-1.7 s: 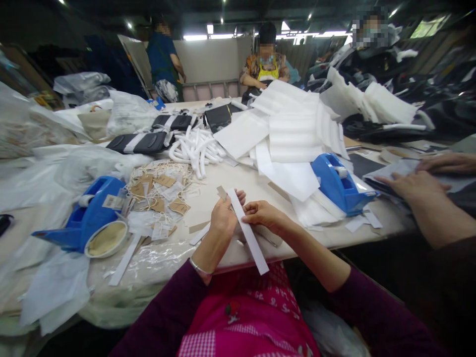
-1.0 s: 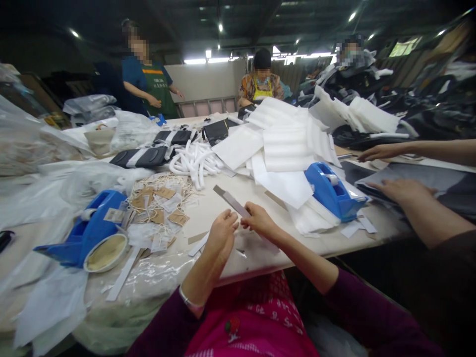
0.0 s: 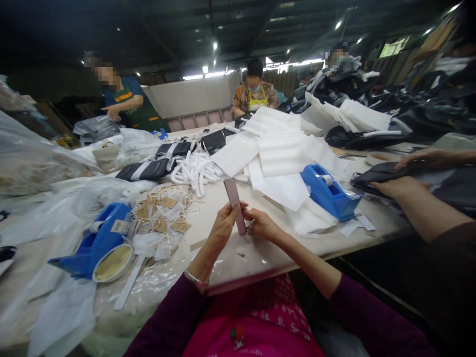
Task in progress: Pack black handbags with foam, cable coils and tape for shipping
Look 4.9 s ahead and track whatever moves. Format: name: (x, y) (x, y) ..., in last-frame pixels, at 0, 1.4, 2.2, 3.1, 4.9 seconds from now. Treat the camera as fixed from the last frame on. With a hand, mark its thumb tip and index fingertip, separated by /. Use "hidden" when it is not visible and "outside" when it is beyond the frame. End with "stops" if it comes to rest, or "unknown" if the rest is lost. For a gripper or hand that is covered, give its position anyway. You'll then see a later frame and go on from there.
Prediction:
bundle of white cardboard strips: (236, 206) (236, 235) (239, 247) (254, 238) (237, 247)
left hand: (240, 206)/(246, 205) (248, 234)/(249, 234) (251, 249)/(255, 250) (250, 239)/(254, 233) (254, 242)/(260, 241)
right hand: (252, 228)/(243, 222) (283, 287)/(278, 299) (265, 245)/(261, 242) (267, 235)/(262, 234) (264, 218)/(261, 226)

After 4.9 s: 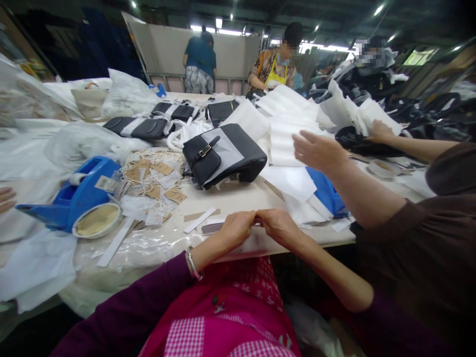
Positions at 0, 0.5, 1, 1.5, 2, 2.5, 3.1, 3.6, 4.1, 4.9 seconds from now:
bundle of white cardboard strips: (234, 224) (229, 224) (249, 221) (230, 223) (232, 217) (246, 214) (282, 208) (267, 235) (259, 235) (311, 214)
left hand: (251, 223)/(256, 223) (252, 226)/(253, 228) (237, 223)/(237, 236) (244, 223)/(244, 218) (247, 221)/(246, 219) (255, 220)/(248, 222) (287, 218)/(268, 218) (281, 235)/(267, 232) (280, 235)/(266, 236) (311, 221)/(299, 224)
right hand: (268, 201)/(264, 208) (258, 223)/(264, 233) (259, 236)/(260, 247) (255, 217)/(252, 219) (256, 220)/(254, 222) (260, 217)/(258, 222) (282, 211)/(286, 217) (286, 228)/(287, 233) (275, 234)/(279, 236) (309, 212)/(307, 220)

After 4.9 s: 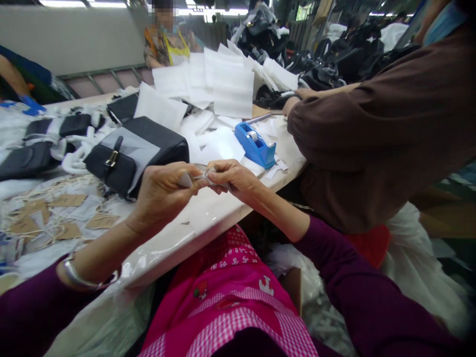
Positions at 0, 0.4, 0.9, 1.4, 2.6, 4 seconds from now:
bundle of white cardboard strips: (199, 178) (186, 200) (154, 224) (167, 235) (180, 214) (159, 209)
left hand: (210, 184)/(205, 191) (191, 204)/(185, 210) (171, 214)/(167, 214) (168, 210)/(176, 205) (192, 208)/(186, 208) (176, 197)/(175, 198)
right hand: (206, 177)/(213, 184) (207, 184)/(210, 189) (184, 217)/(186, 218) (193, 219)/(193, 221) (196, 208)/(191, 209) (179, 176)/(183, 180)

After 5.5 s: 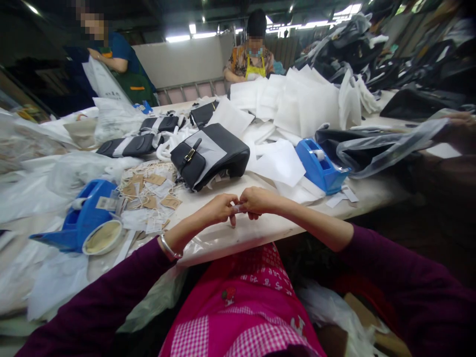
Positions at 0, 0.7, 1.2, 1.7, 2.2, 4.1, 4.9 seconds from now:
bundle of white cardboard strips: (237, 208) (238, 183) (234, 207) (220, 250) (188, 212) hidden hidden
small torn cardboard scraps: hidden hidden hidden hidden (258, 222) (320, 274) hidden
left hand: (249, 209)/(241, 212) (236, 189)/(231, 194) (238, 209)/(234, 214) (236, 243)/(236, 251) (201, 206)/(200, 210) unknown
right hand: (239, 211)/(245, 216) (249, 180)/(250, 189) (240, 205)/(240, 208) (238, 242)/(249, 246) (250, 207)/(251, 214) (326, 259)/(319, 258) unknown

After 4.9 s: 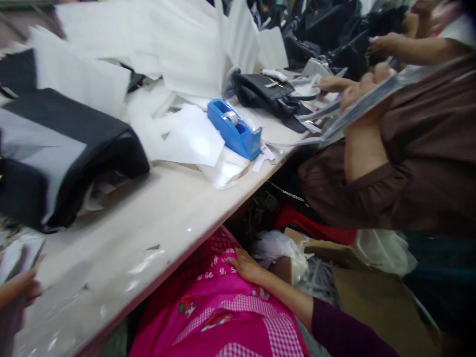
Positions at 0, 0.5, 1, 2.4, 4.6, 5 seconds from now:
bundle of white cardboard strips: hidden (10, 319) outside outside stops
black handbag with buckle and white wrapping: (67, 159) (67, 159) (67, 159) (67, 159) (149, 247) (151, 230)

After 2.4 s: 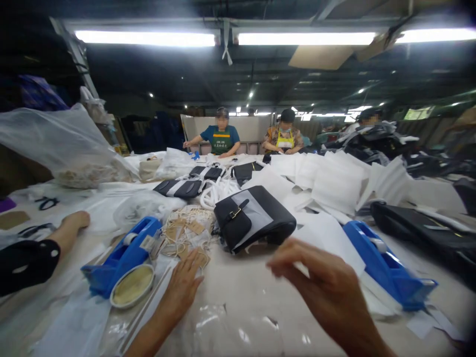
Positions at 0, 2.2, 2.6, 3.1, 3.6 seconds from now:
black handbag with buckle and white wrapping: (254, 219) (274, 308) (268, 289) (270, 285) (264, 288)
left hand: (196, 276)/(202, 257) (227, 271)/(232, 264) (228, 254)/(228, 249) (223, 281)/(222, 268) (243, 302)/(229, 278)

